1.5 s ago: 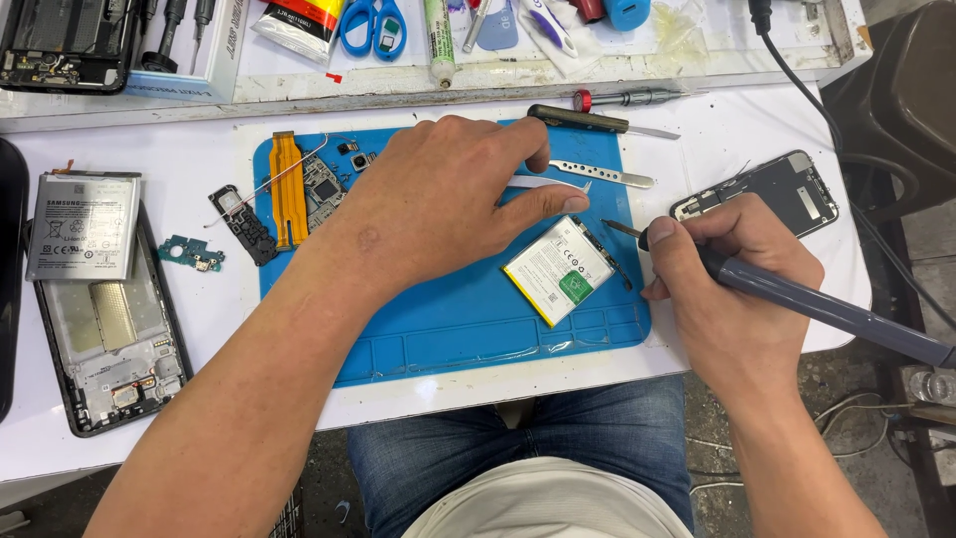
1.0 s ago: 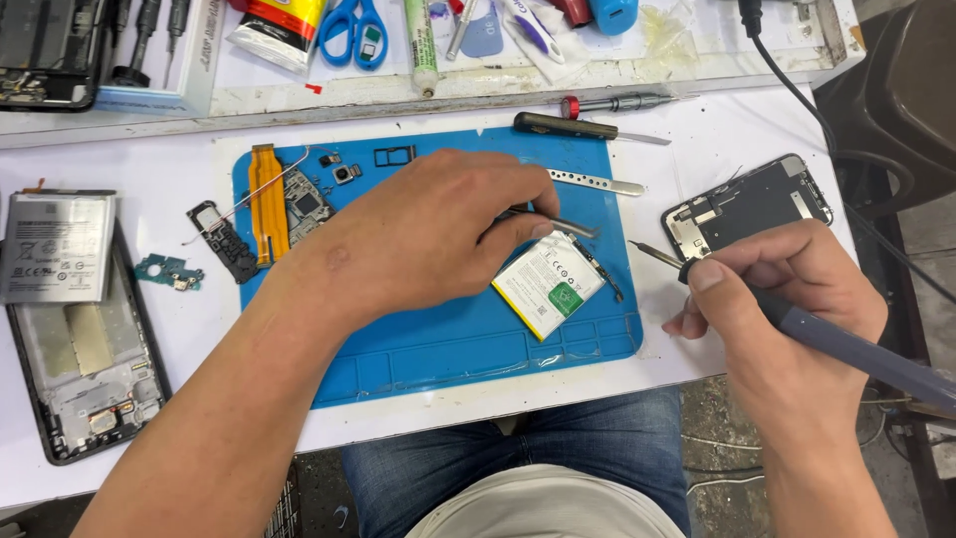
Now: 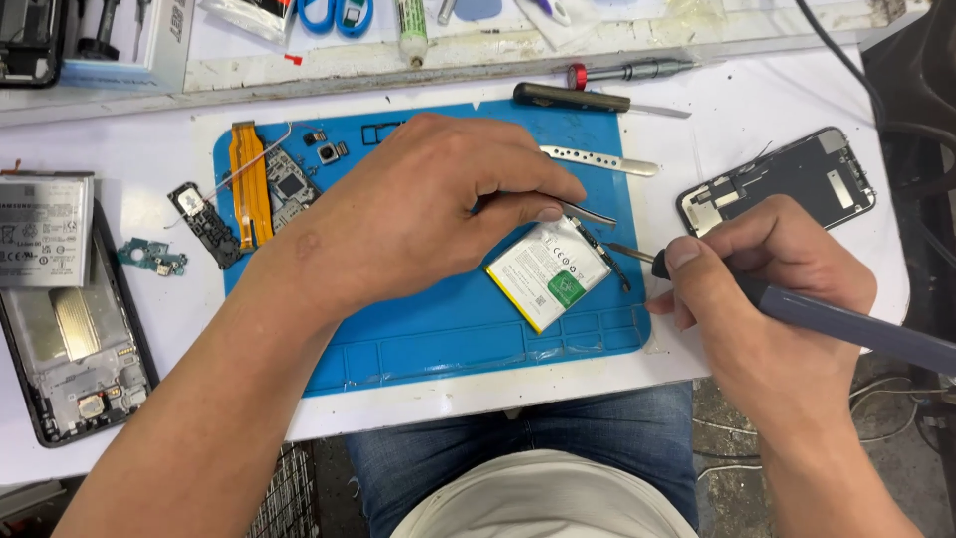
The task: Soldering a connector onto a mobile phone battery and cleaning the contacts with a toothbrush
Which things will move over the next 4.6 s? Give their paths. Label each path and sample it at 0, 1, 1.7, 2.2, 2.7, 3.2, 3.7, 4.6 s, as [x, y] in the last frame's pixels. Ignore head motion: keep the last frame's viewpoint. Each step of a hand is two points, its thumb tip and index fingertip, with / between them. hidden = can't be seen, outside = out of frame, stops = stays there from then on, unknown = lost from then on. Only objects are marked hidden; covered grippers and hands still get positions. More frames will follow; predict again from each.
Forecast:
curved metal tweezers: [550, 202] [555, 222] stops
left hand: [561, 210]/[586, 194] [569, 232]/[592, 227] stops

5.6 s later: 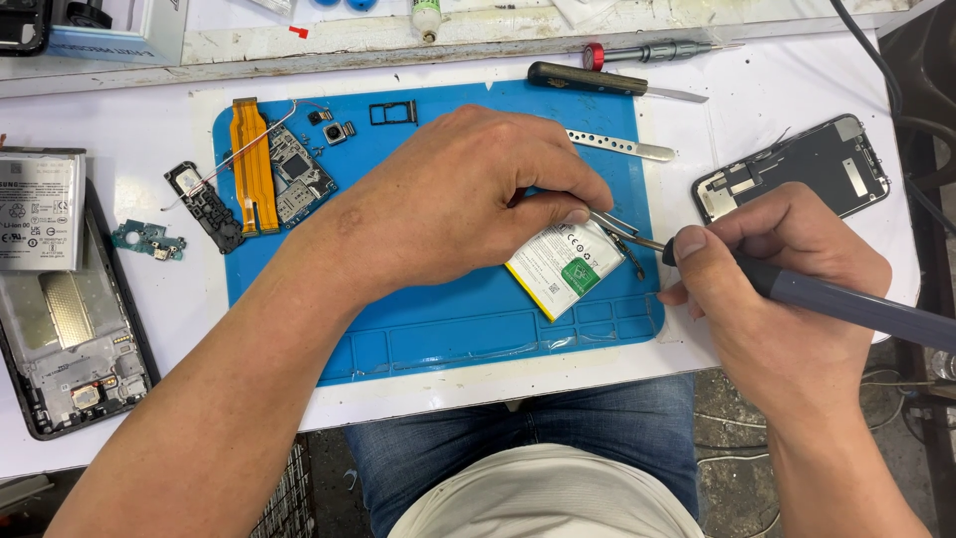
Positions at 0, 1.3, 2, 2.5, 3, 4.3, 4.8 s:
grey-blue soldering iron: [831, 302] [835, 300] [846, 304] [862, 304] outside outside outside
curved metal tweezers: [572, 203] [574, 200] [577, 174] [576, 134] [582, 136] [571, 144] [572, 144]
left hand: [589, 217]/[610, 208] [590, 212]/[613, 203] [587, 183]/[616, 170] [573, 134]/[590, 117] [573, 147]/[601, 121] [568, 149]/[589, 131] [569, 153]/[589, 131]
right hand: [688, 224]/[710, 254] [696, 220]/[713, 254] [705, 216]/[723, 249] [715, 213]/[729, 231] [863, 243]/[866, 285] [848, 235]/[847, 276] [843, 232]/[845, 273]

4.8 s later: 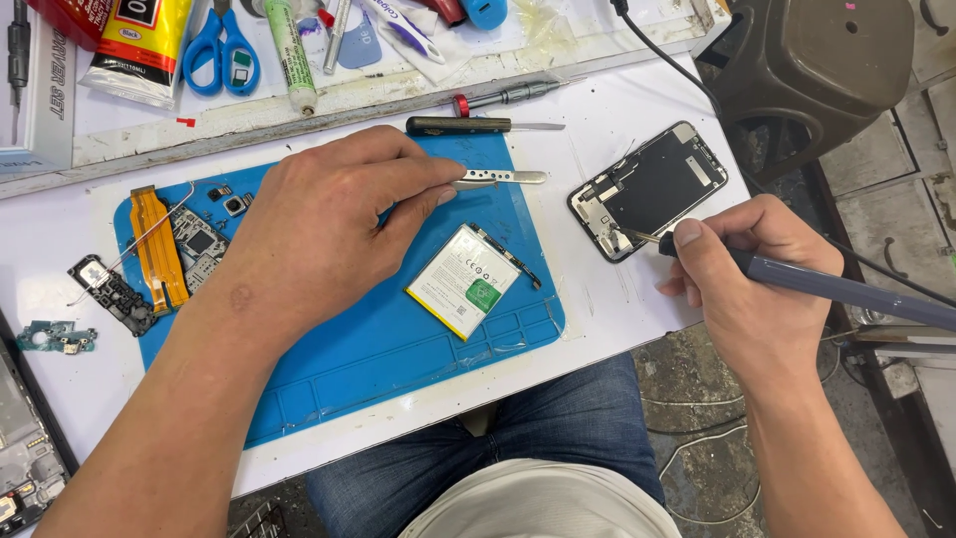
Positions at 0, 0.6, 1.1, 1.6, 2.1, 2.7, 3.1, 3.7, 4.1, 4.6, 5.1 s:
grey-blue soldering iron: [798, 279] [797, 278] [797, 280] [798, 278] [811, 274] [697, 266] [688, 275] [622, 351] [699, 297] [688, 277] [678, 266]
curved metal tweezers: [445, 184] [444, 184] [443, 186] [443, 186] [444, 186] [435, 182] [435, 184] [435, 188] [448, 203] [461, 217] [462, 219]
left hand: [442, 192]/[459, 171] [448, 191]/[463, 173] [448, 192]/[461, 172] [447, 193]/[463, 173] [446, 192]/[463, 170] [441, 186]/[455, 169] [439, 187]/[460, 170] [439, 192]/[459, 178] [456, 212]/[480, 191] [468, 228]/[494, 212] [473, 228]/[494, 217]
right hand: [686, 220]/[696, 253] [683, 217]/[700, 258] [683, 219]/[699, 259] [685, 218]/[700, 256] [696, 218]/[707, 254] [583, 221]/[584, 243] [574, 224]/[586, 252] [544, 299]/[544, 289] [588, 242]/[597, 253] [580, 224]/[593, 252] [573, 219]/[584, 250]

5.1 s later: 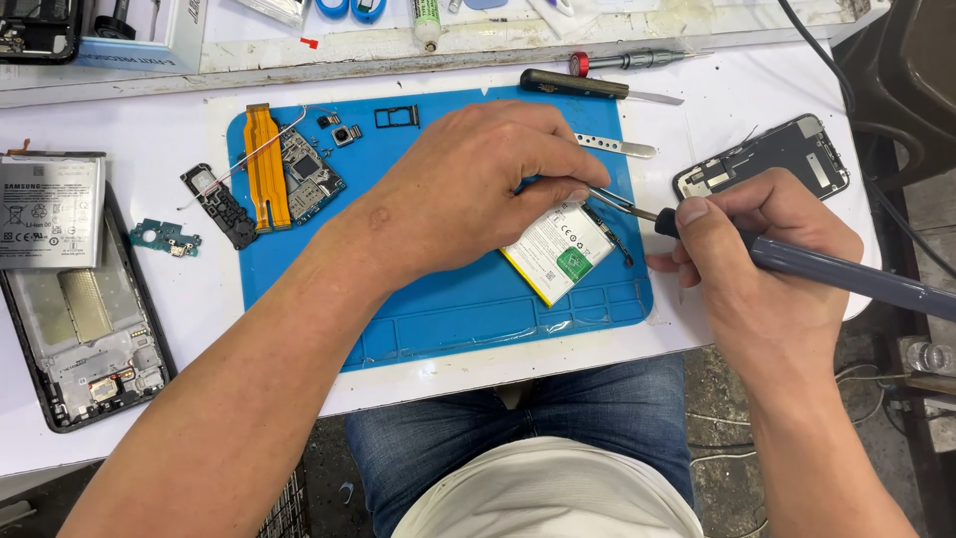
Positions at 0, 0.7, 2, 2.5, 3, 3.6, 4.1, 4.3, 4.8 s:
grey-blue soldering iron: [807, 263] [806, 262] [807, 258] [807, 260] [811, 263] [822, 265] [829, 254] [832, 258] [828, 263]
right hand: [690, 199]/[697, 233] [688, 197]/[694, 231] [687, 196]/[691, 232] [687, 199]/[697, 239] [689, 197]/[700, 235] [690, 206]/[704, 232] [697, 192]/[723, 243] [699, 195]/[710, 232] [697, 196]/[723, 242]

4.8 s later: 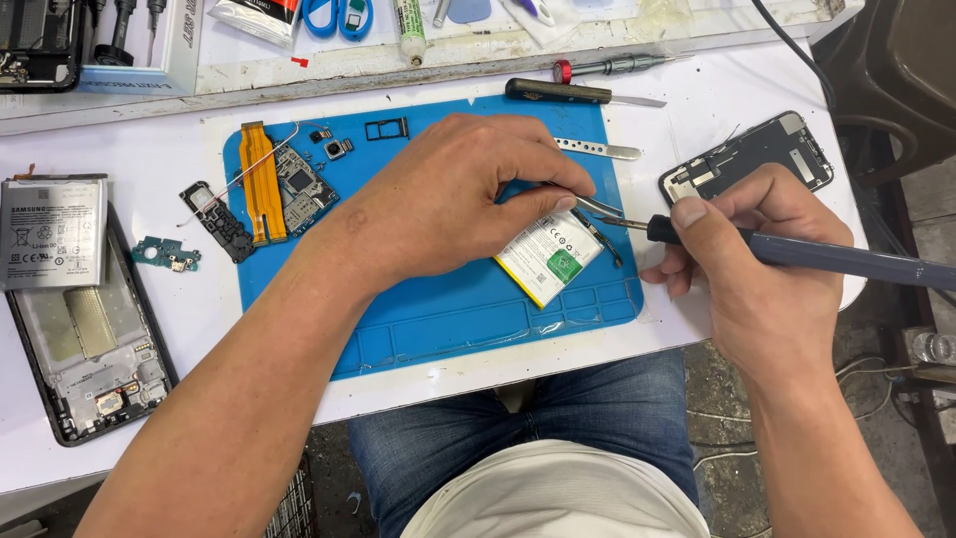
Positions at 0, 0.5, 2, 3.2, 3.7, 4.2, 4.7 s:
grey-blue soldering iron: [808, 256] [793, 273] stops
right hand: [679, 195]/[707, 238] [657, 215]/[679, 238] stops

